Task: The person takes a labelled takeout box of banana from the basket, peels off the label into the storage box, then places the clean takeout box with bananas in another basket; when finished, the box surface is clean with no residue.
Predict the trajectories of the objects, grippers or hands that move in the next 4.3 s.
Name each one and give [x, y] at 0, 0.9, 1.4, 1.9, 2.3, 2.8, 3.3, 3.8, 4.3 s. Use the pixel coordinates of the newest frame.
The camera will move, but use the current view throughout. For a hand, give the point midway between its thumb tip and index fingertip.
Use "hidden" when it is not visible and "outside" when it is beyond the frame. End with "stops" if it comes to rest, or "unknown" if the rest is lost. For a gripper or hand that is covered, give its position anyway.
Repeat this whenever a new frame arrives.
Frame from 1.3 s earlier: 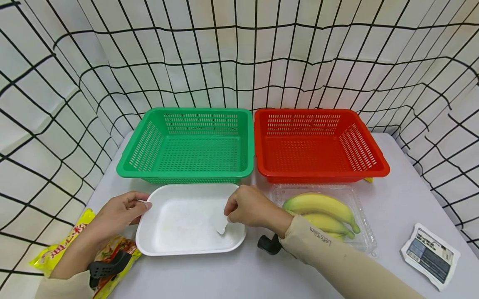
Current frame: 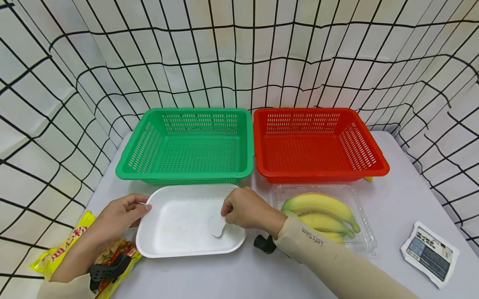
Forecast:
left hand: [144, 202] [145, 201] [145, 188] [201, 206] [252, 230] [272, 230] [272, 230] [274, 227] [276, 226]
right hand: [218, 217] [214, 218] [228, 210] [274, 205] [317, 201] [338, 198] [341, 202] stops

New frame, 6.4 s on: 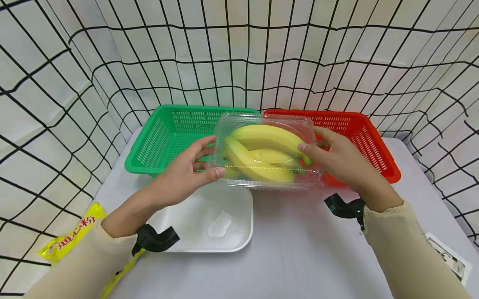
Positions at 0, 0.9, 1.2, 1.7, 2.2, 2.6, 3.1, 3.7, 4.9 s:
clear plastic box of bananas: [266, 152] [223, 131] [215, 132] [209, 137] [205, 143] [204, 146] stops
left hand: [212, 153] [174, 128] [168, 129] [165, 135] [163, 141] [162, 144] [164, 145] stops
right hand: [292, 136] [244, 120] [234, 119] [230, 125] [225, 130] [222, 137] [221, 141] [221, 141] [221, 145]

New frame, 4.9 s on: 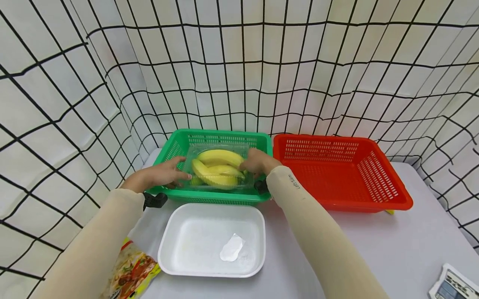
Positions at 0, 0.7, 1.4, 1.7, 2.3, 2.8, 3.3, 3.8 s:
left hand: [181, 166] [180, 165] [189, 150] [196, 147] [208, 158] [218, 169] [221, 179] unknown
right hand: [234, 166] [233, 166] [238, 147] [258, 150] [309, 170] [325, 184] [337, 195] [341, 198]

